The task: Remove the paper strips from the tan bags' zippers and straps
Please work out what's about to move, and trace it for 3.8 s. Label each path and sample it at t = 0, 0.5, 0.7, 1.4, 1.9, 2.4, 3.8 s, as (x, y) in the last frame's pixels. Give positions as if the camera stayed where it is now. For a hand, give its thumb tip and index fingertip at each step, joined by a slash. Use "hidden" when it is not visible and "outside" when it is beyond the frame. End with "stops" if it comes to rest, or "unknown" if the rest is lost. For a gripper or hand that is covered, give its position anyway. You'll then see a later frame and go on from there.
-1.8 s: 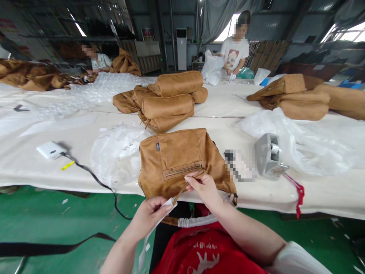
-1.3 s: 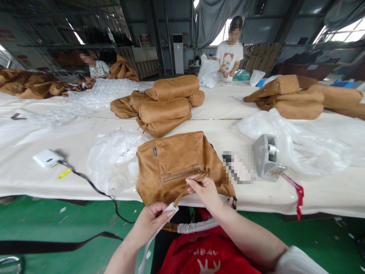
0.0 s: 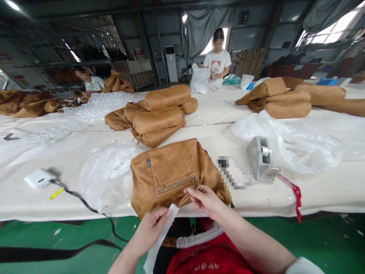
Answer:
tan bag with zip pocket and dark label: (174, 176) (175, 176) (174, 175) (177, 171) (178, 170) (178, 169) (168, 177)
long white paper strip: (160, 237) (162, 233) (167, 229) (171, 223) (174, 215) (179, 208) (187, 185)
left hand: (173, 212)/(171, 225) (179, 201)/(175, 213) (182, 198)/(178, 211) (189, 188)/(184, 202) (192, 182)/(190, 195) (193, 179)/(191, 190) (184, 195)/(189, 185)
right hand: (188, 190)/(186, 197) (187, 191)/(193, 193) (191, 189)/(190, 181) (197, 185)/(191, 182) (201, 183)/(195, 179) (198, 183)/(198, 192) (188, 179)/(191, 188)

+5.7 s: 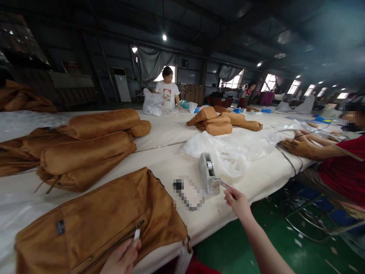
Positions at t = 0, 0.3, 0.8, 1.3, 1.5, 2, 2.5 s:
long white paper strip: hidden outside outside outside outside (141, 240) (138, 243)
piece of clear tape: (224, 188) (169, 223) (141, 234) hidden hidden hidden hidden
right hand: (222, 189)/(224, 194) (168, 220)/(173, 227) (140, 242)/(142, 248) (144, 242)/(142, 250) (146, 242)/(144, 249) (142, 227)/(146, 243) (134, 247)/(142, 253)

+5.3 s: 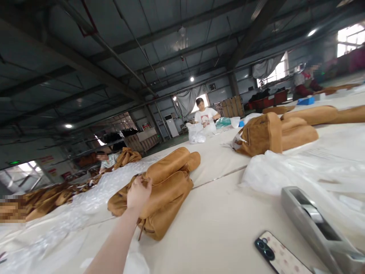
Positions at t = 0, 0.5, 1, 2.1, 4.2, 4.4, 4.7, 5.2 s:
tan shoulder bag with single zipper: (164, 167) (170, 168) (176, 202) (181, 205) (225, 235) (225, 235) (224, 232) (216, 254)
left hand: (149, 180)/(140, 178) (163, 179)/(154, 178) (197, 217)/(183, 209) (167, 262)/(171, 248) unknown

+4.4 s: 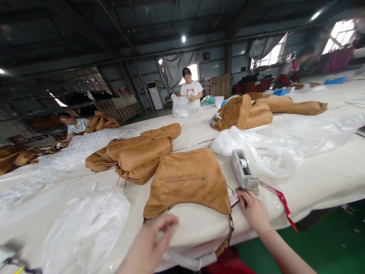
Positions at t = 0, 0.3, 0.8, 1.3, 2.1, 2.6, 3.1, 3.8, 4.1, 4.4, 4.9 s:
tan shoulder bag with single zipper: (187, 178) (188, 179) (180, 190) (169, 204) stops
small white paper piece: hidden (236, 193) (219, 208) (185, 213) (186, 217) (189, 214) (190, 208) (186, 208) stops
right hand: (242, 197)/(237, 193) (242, 197)/(237, 193) (223, 209)/(221, 209) (194, 208)/(195, 205) (194, 210)/(194, 212) (195, 211)/(195, 214) (194, 216)/(194, 216) (189, 209)/(191, 213) (187, 205)/(191, 212) (189, 201)/(190, 210) (185, 206)/(190, 217)

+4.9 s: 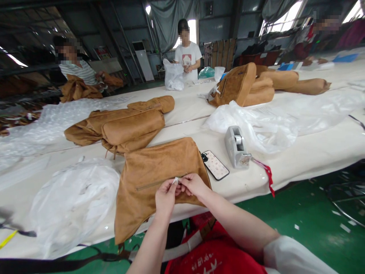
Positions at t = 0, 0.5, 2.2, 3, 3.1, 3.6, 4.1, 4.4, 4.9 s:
piece of clear tape: hidden hidden (248, 161) (190, 178) (181, 181) (179, 184) hidden hidden hidden
left hand: (177, 181)/(179, 182) (176, 189)/(180, 179) (178, 184)/(176, 182) (178, 187)/(179, 185) (177, 188)/(176, 183) (178, 187)/(179, 183) (179, 185)/(181, 184) (179, 187)/(180, 185) (182, 187)/(180, 188)
right hand: (177, 179)/(181, 188) (179, 179)/(183, 185) (248, 161)/(247, 165) (188, 178)/(192, 183) (179, 180)/(184, 186) (179, 186)/(182, 189) (179, 186)/(181, 192) (179, 184)/(182, 189) (182, 184)/(185, 188)

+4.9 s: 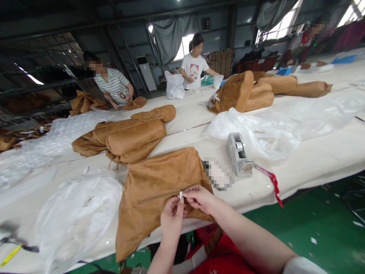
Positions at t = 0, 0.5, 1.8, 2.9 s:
small white paper piece: (181, 195) (181, 195) (186, 184) (182, 187)
left hand: (184, 198)/(182, 199) (182, 208)/(185, 200) (183, 185)/(184, 186) (173, 195)/(163, 175)
right hand: (184, 195)/(186, 199) (183, 193)/(184, 199) (190, 183)/(191, 186) (186, 189)/(185, 188)

